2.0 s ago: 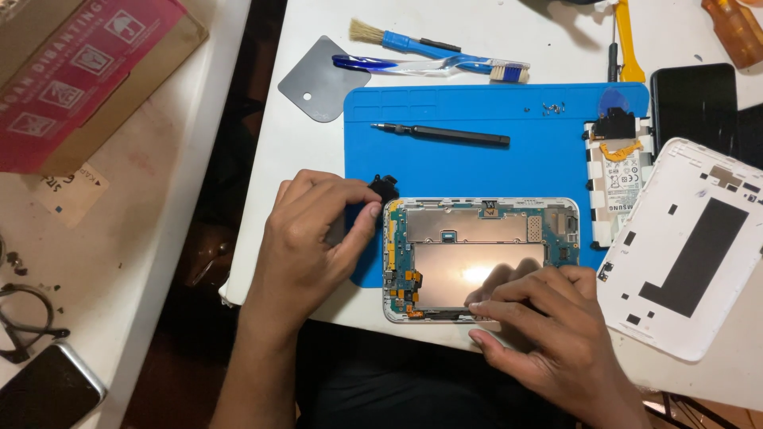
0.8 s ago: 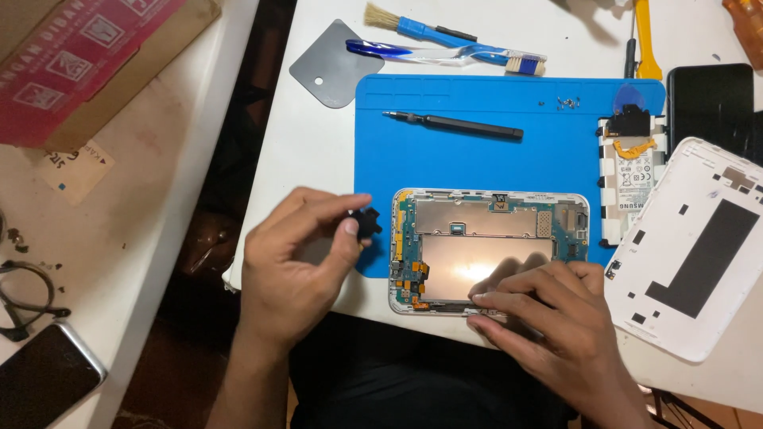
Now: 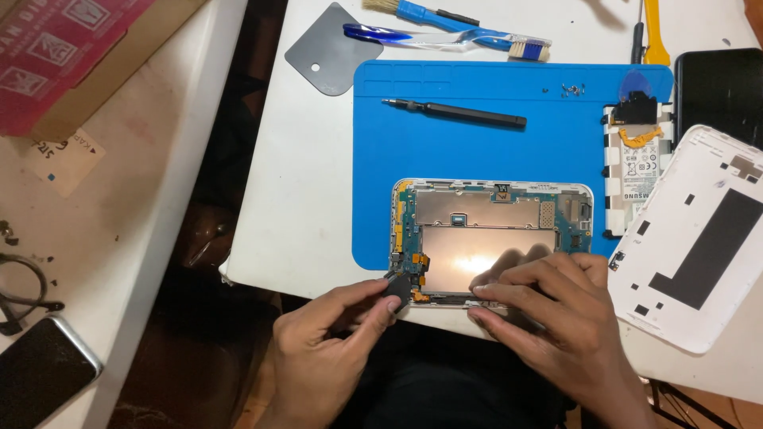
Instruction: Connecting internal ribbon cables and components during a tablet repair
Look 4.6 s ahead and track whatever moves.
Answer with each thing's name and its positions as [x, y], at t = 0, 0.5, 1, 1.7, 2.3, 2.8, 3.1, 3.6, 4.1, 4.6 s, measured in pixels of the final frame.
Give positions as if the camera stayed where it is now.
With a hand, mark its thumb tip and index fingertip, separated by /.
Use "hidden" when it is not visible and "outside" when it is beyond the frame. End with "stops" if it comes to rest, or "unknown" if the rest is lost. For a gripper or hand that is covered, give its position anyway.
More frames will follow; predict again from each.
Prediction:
small black speaker module: [398, 287] [405, 289] [405, 285] [402, 185] [481, 150] [477, 134] stops
yellow ribbon cable: [639, 141] [639, 141] [639, 141] [639, 141] [639, 141] [622, 139] [645, 144] [557, 200] [489, 213] [424, 288]
opened tablet with exposed circuit board: [491, 244] [491, 244] [491, 244] [478, 239] stops
left hand: [393, 305]/[385, 281] [416, 317]/[394, 286] [423, 306]/[390, 283] [419, 209]/[414, 162] [491, 164]/[496, 129] [482, 140]/[486, 117] [496, 126]/[506, 114] [558, 194]/[571, 178] [473, 210]/[481, 198] [406, 297]/[411, 290]
right hand: [471, 314]/[476, 288] [473, 315]/[478, 288] [471, 316]/[476, 289] [467, 301]/[469, 277] [619, 194]/[614, 162] [624, 164]/[631, 141] [659, 126]/[654, 127] [563, 188]/[553, 189] [507, 279]/[504, 228] [434, 300]/[439, 280]

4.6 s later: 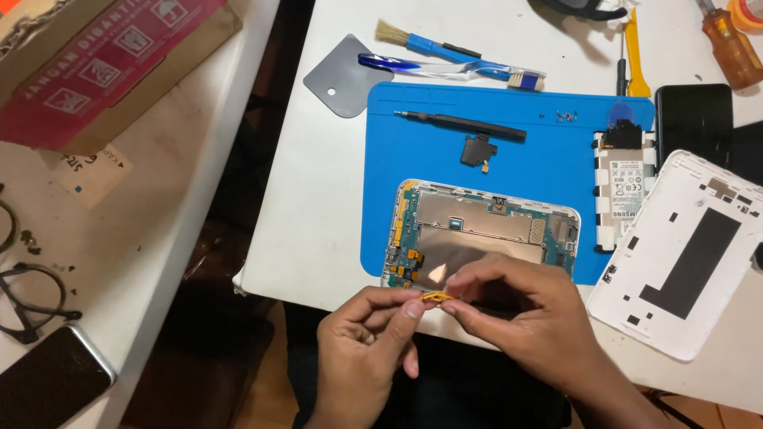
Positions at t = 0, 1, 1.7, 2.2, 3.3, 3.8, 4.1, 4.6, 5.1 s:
yellow ribbon cable: [435, 298] [385, 275] [386, 280] [388, 285] [381, 277] [379, 279] [377, 278] [384, 278] [394, 278]
left hand: [418, 307]/[422, 300] [373, 284]/[371, 280] [383, 290]/[383, 275] [382, 291]/[384, 275] [375, 287]/[374, 272] [372, 288]/[374, 277] [370, 283]/[375, 268] [375, 280]/[379, 271] [389, 285]/[389, 268]
right hand: [445, 309]/[450, 290] [406, 318]/[414, 296] [391, 305]/[399, 290] [397, 302]/[407, 292] [392, 289]/[394, 264] [387, 289]/[389, 269] [385, 286]/[386, 271] [408, 310]/[417, 286] [415, 313]/[409, 293]

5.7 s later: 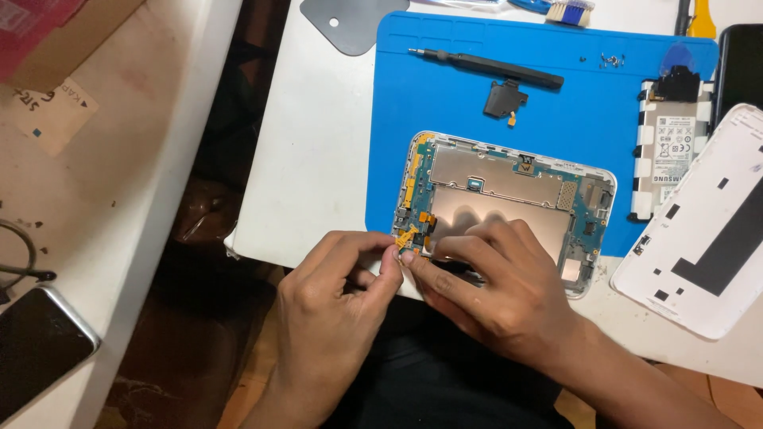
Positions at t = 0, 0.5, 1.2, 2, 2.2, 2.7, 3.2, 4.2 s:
yellow ribbon cable: [403, 241] [402, 244] [377, 243] [376, 237] [375, 238] [382, 244] [391, 255] hidden
left hand: [390, 253]/[391, 246] [389, 256]/[394, 246] [369, 252]/[372, 239] [375, 250]/[374, 238] [376, 252]/[374, 238] [383, 256]/[379, 238] [388, 255]/[378, 236] [405, 254]/[410, 211]
right hand: [417, 280]/[410, 255] [412, 277]/[413, 256] [402, 279]/[392, 252] [388, 264]/[392, 240] [388, 267]/[394, 242] [408, 267]/[396, 242] [415, 265]/[397, 238] [460, 221]/[430, 218]

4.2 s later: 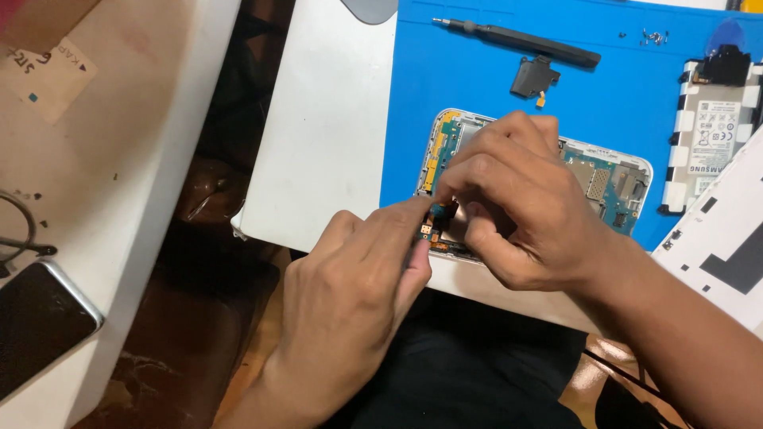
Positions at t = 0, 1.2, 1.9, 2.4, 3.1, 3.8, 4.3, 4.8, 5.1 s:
yellow ribbon cable: hidden [425, 221] [413, 224] [419, 235] [410, 233] [412, 229] [412, 222] [409, 228] [409, 229]
left hand: [421, 242]/[428, 196] [423, 241]/[422, 205] [416, 253]/[404, 211] [415, 242]/[412, 221] [416, 246]/[414, 209] [426, 245]/[409, 209] [408, 236]/[407, 205] [415, 255]/[405, 209] [409, 259]/[414, 191]
right hand: [481, 208]/[449, 204] [462, 203]/[441, 212] [462, 196]/[431, 196] [440, 209]/[428, 192] [447, 199]/[429, 199] [438, 201]/[427, 193] [449, 199]/[427, 201] [419, 258]/[417, 217] [414, 254]/[423, 217]

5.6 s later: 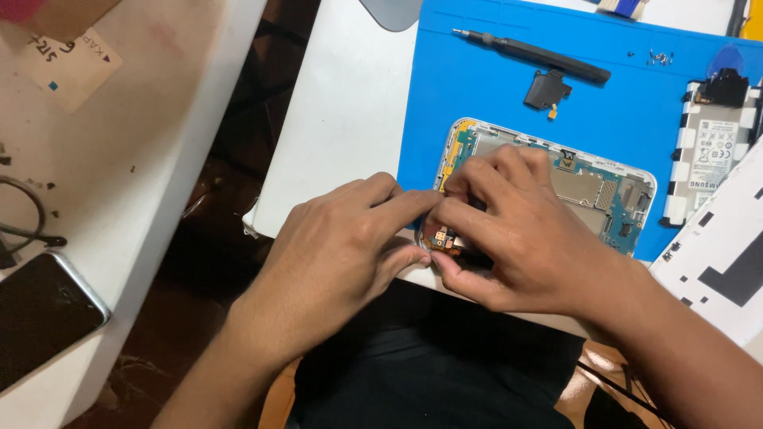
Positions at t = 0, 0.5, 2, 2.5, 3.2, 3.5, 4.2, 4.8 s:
left hand: [429, 253]/[434, 207] [440, 253]/[430, 218] [419, 241]/[429, 218] [421, 234]/[423, 219] [417, 239]/[423, 219] [414, 241]/[420, 216] [437, 247]/[429, 232] [429, 243]/[418, 241]
right hand: [430, 258]/[442, 224] [464, 235]/[456, 215] [431, 253]/[440, 227] [432, 253]/[435, 230] [430, 257]/[434, 237] [463, 247]/[456, 213] [464, 249]/[443, 220] [466, 241]/[441, 224]

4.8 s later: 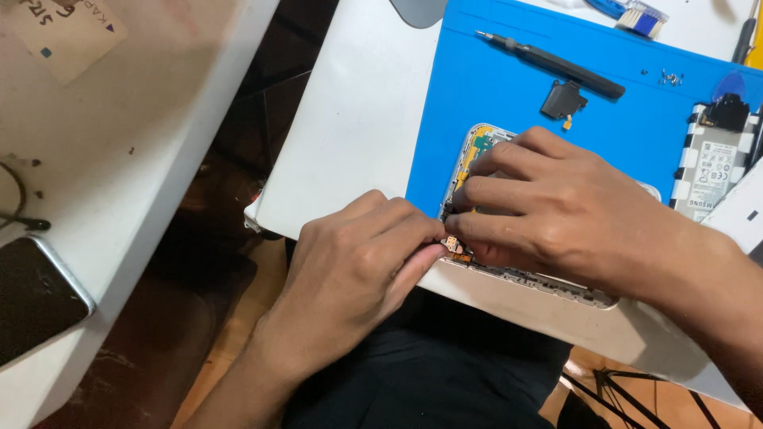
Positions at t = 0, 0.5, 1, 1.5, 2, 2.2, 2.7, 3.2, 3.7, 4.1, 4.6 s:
left hand: [442, 245]/[431, 242] [439, 246]/[439, 224] [447, 251]/[442, 225] [452, 237]/[434, 222] [445, 241]/[438, 221] [438, 225]/[437, 225] [439, 240]/[446, 220] [449, 267]/[454, 215] [447, 256]/[448, 226] [444, 261]/[453, 220] [449, 269]/[456, 216]
right hand: [476, 245]/[452, 226] [458, 235]/[451, 215] [464, 242]/[469, 219] [465, 242]/[460, 219] [451, 234]/[463, 217] [453, 231]/[463, 219] [452, 239]/[461, 214] [453, 267]/[472, 230] [447, 266]/[474, 242] [445, 266]/[473, 240] [447, 259]/[467, 235]

